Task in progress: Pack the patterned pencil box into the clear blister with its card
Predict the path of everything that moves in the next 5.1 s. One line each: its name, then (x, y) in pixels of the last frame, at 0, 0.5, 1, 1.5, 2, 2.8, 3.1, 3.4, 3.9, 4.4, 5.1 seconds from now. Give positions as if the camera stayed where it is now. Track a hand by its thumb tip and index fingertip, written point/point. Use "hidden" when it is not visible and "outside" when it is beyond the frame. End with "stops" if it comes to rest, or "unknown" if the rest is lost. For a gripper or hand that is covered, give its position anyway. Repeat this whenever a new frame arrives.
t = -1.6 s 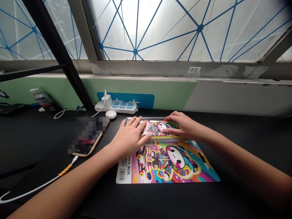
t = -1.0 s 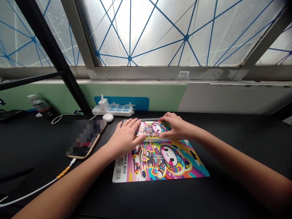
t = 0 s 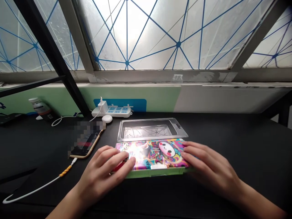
patterned pencil box: (151, 157) (156, 161) (157, 162) (154, 158) (153, 154) (152, 157) (148, 158) (148, 158) (150, 159) (156, 163) (156, 155)
left hand: (121, 164)/(137, 160) (126, 176)/(128, 148) (124, 176)/(121, 140) (124, 173)/(119, 142) (120, 163)/(123, 151) (127, 173)/(125, 148) (128, 176)/(125, 149) (128, 176)/(127, 148) (116, 159)/(126, 147) (123, 164)/(124, 144) (128, 172)/(118, 137)
right hand: (186, 165)/(178, 156) (180, 177)/(175, 150) (184, 140)/(185, 147) (188, 157)/(182, 137) (183, 157)/(181, 151) (171, 148)/(172, 145) (147, 147)/(149, 147) (151, 142)/(150, 146) (165, 174)/(161, 177) (191, 177)/(180, 142) (186, 163)/(182, 139)

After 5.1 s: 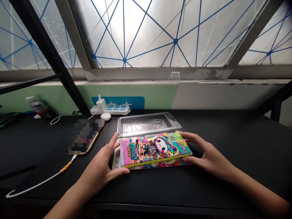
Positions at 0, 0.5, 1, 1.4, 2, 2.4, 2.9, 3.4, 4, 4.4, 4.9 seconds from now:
patterned pencil box: (154, 150) (147, 116) (148, 124) (147, 123) (141, 123) (137, 138) (140, 137) (141, 138) (143, 140) (146, 142) (146, 142)
clear plastic blister: (147, 124) (147, 124) (147, 124) (150, 122) (144, 122) (141, 139) (143, 137) (145, 137) (144, 139) (151, 139) (133, 139)
printed backing card: (155, 162) (155, 162) (155, 162) (153, 149) (160, 159) (189, 138) (192, 144) (200, 139) (185, 144) (189, 144) (172, 141)
left hand: (126, 166)/(116, 133) (134, 123)/(122, 103) (134, 129)/(129, 119) (136, 129)/(136, 122) (136, 128)/(135, 120) (136, 131)/(133, 133) (139, 135)/(136, 131) (139, 136)/(136, 132) (145, 139)/(144, 136) (131, 124)/(134, 125) (120, 120)/(131, 122)
right hand: (182, 157)/(179, 134) (167, 122)/(167, 111) (168, 125)/(167, 124) (151, 162)/(147, 140) (158, 141)/(166, 141) (180, 125)/(187, 130) (173, 131)/(185, 137) (178, 126)/(192, 130) (168, 127)/(179, 135) (173, 134)/(180, 136) (155, 135)/(158, 133)

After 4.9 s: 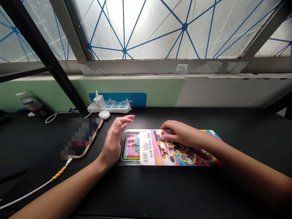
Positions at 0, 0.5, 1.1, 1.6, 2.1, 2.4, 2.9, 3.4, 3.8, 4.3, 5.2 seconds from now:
patterned pencil box: (133, 147) hidden hidden (160, 133) (153, 135) (154, 133) (153, 134) (153, 132) (157, 132) (154, 136) hidden
clear plastic blister: (135, 148) hidden hidden (162, 135) (154, 137) (156, 135) (154, 136) (154, 132) (157, 130) (154, 137) hidden
printed backing card: (182, 147) (161, 145) (170, 147) (163, 142) (155, 148) (156, 147) (154, 147) (154, 141) (157, 120) (154, 127) (159, 132)
left hand: (119, 121)/(132, 123) (130, 126)/(133, 123) (144, 139)/(143, 127) (143, 148)/(141, 154) (140, 152)/(150, 142) (140, 145)/(141, 127) (137, 145)/(140, 127) (131, 138)/(141, 121) (140, 137)/(139, 117) (139, 137)/(140, 132) (143, 144)/(136, 121)
right hand: (159, 137)/(161, 134) (146, 140)/(146, 130) (157, 145)/(159, 128) (163, 148)/(163, 155) (162, 148)/(156, 129) (163, 148)/(155, 128) (169, 145)/(164, 123) (167, 138)/(167, 116) (172, 135)/(175, 117) (168, 138)/(163, 131) (160, 157)/(153, 132)

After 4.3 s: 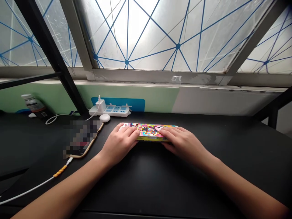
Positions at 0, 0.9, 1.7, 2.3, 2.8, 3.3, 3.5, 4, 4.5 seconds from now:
patterned pencil box: (151, 137) hidden hidden (142, 130) (139, 131) (137, 129) (140, 127) (151, 127) (151, 130)
clear plastic blister: (151, 139) hidden (124, 128) (145, 131) (141, 133) (139, 131) (143, 127) (154, 127) (154, 130)
printed backing card: (151, 130) (156, 135) (167, 134) (186, 137) (186, 134) (201, 133) (176, 155) (154, 153) (152, 154)
left hand: (137, 138)/(138, 134) (140, 145)/(135, 124) (144, 147)/(142, 126) (142, 140)/(132, 124) (147, 139)/(144, 128) (137, 131)/(141, 126) (142, 129)/(144, 124) (153, 131)/(154, 124) (150, 134)/(153, 126)
right hand: (164, 140)/(159, 133) (156, 157)/(150, 134) (148, 153)/(143, 132) (162, 143)/(156, 131) (163, 141)/(153, 130) (185, 131)/(166, 122) (158, 166)/(144, 153) (123, 170)/(123, 152) (125, 169)/(126, 154)

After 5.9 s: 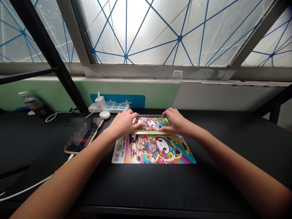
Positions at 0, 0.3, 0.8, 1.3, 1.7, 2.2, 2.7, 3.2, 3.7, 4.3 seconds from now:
patterned pencil box: (148, 124) (148, 124) (150, 119) (152, 153) (152, 146) (154, 145) (155, 147) stops
left hand: (144, 124)/(139, 118) (144, 125)/(139, 117) (141, 122)/(138, 110) (127, 165)/(139, 155) (127, 156)/(130, 132) (128, 159)/(123, 122) (128, 161)/(131, 134) (128, 160)/(125, 126) (124, 144)/(121, 134) (128, 144)/(127, 140)
right hand: (159, 130)/(161, 120) (159, 130)/(162, 120) (163, 121)/(166, 115) (180, 161)/(168, 157) (172, 156)/(169, 140) (177, 129)/(173, 129) (176, 137)/(176, 121) (178, 172)/(176, 131) (178, 152)/(175, 143) (173, 138)/(171, 135)

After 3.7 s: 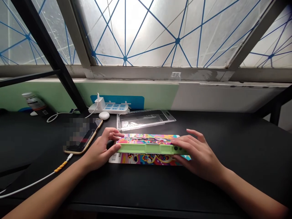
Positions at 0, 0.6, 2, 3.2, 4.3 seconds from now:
patterned pencil box: (151, 146) (152, 147) (142, 146) (151, 150) (143, 116)
left hand: (121, 144)/(119, 134) (126, 144)/(125, 141) (115, 145)/(128, 134) (118, 139)/(124, 131) (131, 122)/(127, 111)
right hand: (175, 153)/(171, 143) (170, 138)/(168, 136) (156, 159)/(158, 161) (192, 166)/(169, 133) (159, 121)/(157, 112)

